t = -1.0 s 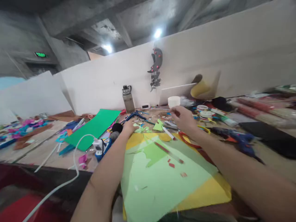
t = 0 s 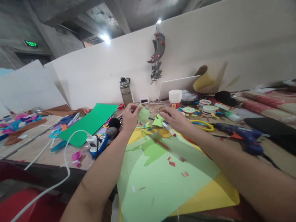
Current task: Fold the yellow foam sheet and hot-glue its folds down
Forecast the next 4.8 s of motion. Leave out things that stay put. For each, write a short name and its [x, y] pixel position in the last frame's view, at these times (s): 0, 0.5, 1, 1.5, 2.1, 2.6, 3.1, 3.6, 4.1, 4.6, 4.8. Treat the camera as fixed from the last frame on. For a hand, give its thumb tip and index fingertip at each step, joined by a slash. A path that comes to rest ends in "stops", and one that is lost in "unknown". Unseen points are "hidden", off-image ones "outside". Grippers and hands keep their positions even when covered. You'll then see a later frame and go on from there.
small light green paper square: [144, 114] [154, 115] [148, 112] [146, 112] [147, 114] [151, 116] [150, 116] [149, 115] [148, 115] [150, 115] [152, 116]
yellow paper circle: hidden hidden [164, 133] [164, 133] [165, 130] [162, 118] [157, 119] [156, 118] [156, 117] [154, 116] [156, 117]
light green paper circle: hidden hidden hidden hidden hidden hidden hidden [185, 109] [182, 113] [160, 116] [161, 116]
left hand: [142, 106]/[138, 108] [148, 106]/[152, 112] [150, 112]/[148, 111] [146, 112]/[145, 110] [148, 113]/[148, 111] [155, 115]/[154, 116] [156, 118]/[153, 116] unknown
right hand: [160, 112]/[159, 115] [157, 116]/[160, 117] [161, 120]/[161, 121] [167, 120]/[163, 118] [167, 132]/[160, 131] [163, 115]/[162, 113] [168, 112]/[165, 112] [183, 113]/[184, 114] [184, 112]/[182, 112] [159, 117]/[161, 114] [160, 117]/[162, 117]

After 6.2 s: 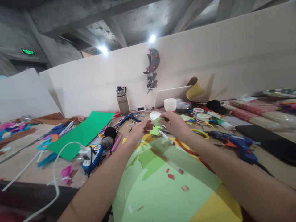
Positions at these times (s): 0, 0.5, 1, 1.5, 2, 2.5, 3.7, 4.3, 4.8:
light green paper circle: [158, 122] [156, 122] [157, 123] [157, 124] [156, 123] [147, 122] [158, 127] [157, 130] [154, 130]
small white round lid: [155, 115] [155, 121] [156, 122] [156, 123] [155, 122] [147, 122] [154, 119] [141, 124] [141, 127]
left hand: [149, 118]/[152, 123] [154, 124]/[154, 124] [158, 126]/[158, 127] [156, 125]/[155, 126] [157, 126]/[155, 124] [148, 124]/[146, 122] [155, 126]/[152, 124] [139, 123]/[137, 123] [137, 127]/[137, 128]
right hand: [161, 120]/[159, 121] [158, 120]/[162, 119] [157, 121]/[159, 122] [156, 122]/[159, 123] [155, 123]/[157, 123] [156, 122]/[157, 120] [156, 120]/[153, 120] [156, 127]/[155, 126] [156, 132]/[154, 131]

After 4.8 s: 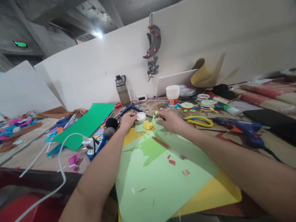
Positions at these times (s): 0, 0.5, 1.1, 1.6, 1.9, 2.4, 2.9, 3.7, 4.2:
light green paper circle: [155, 119] [155, 119] [155, 122] [153, 125] [148, 126] [150, 122] [158, 113] [150, 113] [150, 112]
small white round lid: [141, 117] [141, 119] [141, 120] [141, 120] [141, 120] [141, 120] [140, 117] [149, 113] [149, 113]
left hand: [138, 116]/[137, 118] [136, 118]/[137, 119] [138, 113]/[139, 114] [137, 113]/[138, 114] [137, 114]/[139, 115] [138, 114]/[139, 115] [145, 116]/[143, 112] [151, 115]/[149, 119] [151, 112]/[149, 116]
right hand: [157, 121]/[155, 120] [156, 124]/[153, 122] [156, 123]/[154, 122] [150, 124]/[148, 123] [149, 127]/[144, 124] [149, 122]/[148, 121] [155, 111]/[158, 113] [151, 110]/[151, 112] [151, 110]/[149, 110]

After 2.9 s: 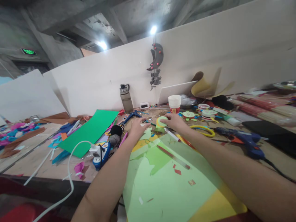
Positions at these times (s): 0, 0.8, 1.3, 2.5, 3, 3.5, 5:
yellow foam sheet: [224, 204] [224, 204] [224, 204] [224, 204] [224, 204] [224, 204] [160, 183]
light green paper circle: [162, 121] [155, 121] [154, 121] [153, 130] [161, 127] stops
small white round lid: [144, 125] [154, 122] [153, 121] [144, 128] stops
red pen: [173, 157] [173, 157] [173, 157] [173, 157] [171, 153] [166, 136] [171, 134]
large light green sheet: [169, 182] [169, 182] [169, 182] [169, 182] [169, 182] [169, 182] [156, 162]
left hand: [150, 124]/[148, 120] [156, 123]/[154, 127] [156, 121]/[154, 124] [143, 119]/[144, 123] [143, 119]/[144, 124] [142, 118]/[143, 122] [142, 116]/[143, 120]
right hand: [160, 120]/[162, 121] [156, 119]/[156, 120] [156, 119]/[154, 118] [154, 127]/[155, 125] [170, 157]/[161, 146] [165, 138]/[161, 133] [170, 180]/[164, 171]

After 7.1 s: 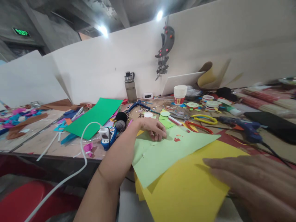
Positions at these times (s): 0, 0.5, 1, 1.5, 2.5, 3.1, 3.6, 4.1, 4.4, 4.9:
yellow foam sheet: [198, 117] [207, 60] [162, 104] [160, 103] [166, 100] [168, 102] [169, 101] [161, 103] [162, 103] [163, 90]
large light green sheet: [166, 148] [165, 157] stops
left hand: [168, 138]/[165, 138] [161, 111]/[162, 113] [151, 106]/[142, 82] [146, 95]/[147, 97] [140, 97]/[136, 97] [140, 95]/[138, 98] [137, 94]/[136, 99] [138, 97]/[135, 96] [133, 92]/[133, 94] [135, 92]/[132, 93]

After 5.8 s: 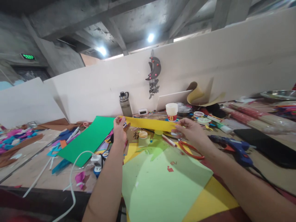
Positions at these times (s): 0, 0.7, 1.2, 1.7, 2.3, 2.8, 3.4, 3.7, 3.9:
left hand: [125, 116]/[121, 117] [126, 117]/[125, 119] [127, 118]/[127, 119] [130, 118]/[131, 121] [143, 123]/[144, 125] [132, 119]/[129, 118] [133, 122]/[130, 125] [132, 120]/[128, 122] [131, 121]/[127, 122]
right hand: [173, 125]/[178, 125] [175, 122]/[182, 125] [178, 119]/[181, 118] [173, 122]/[177, 122] [166, 128]/[170, 128] [172, 125]/[176, 124] [174, 123]/[180, 124] stops

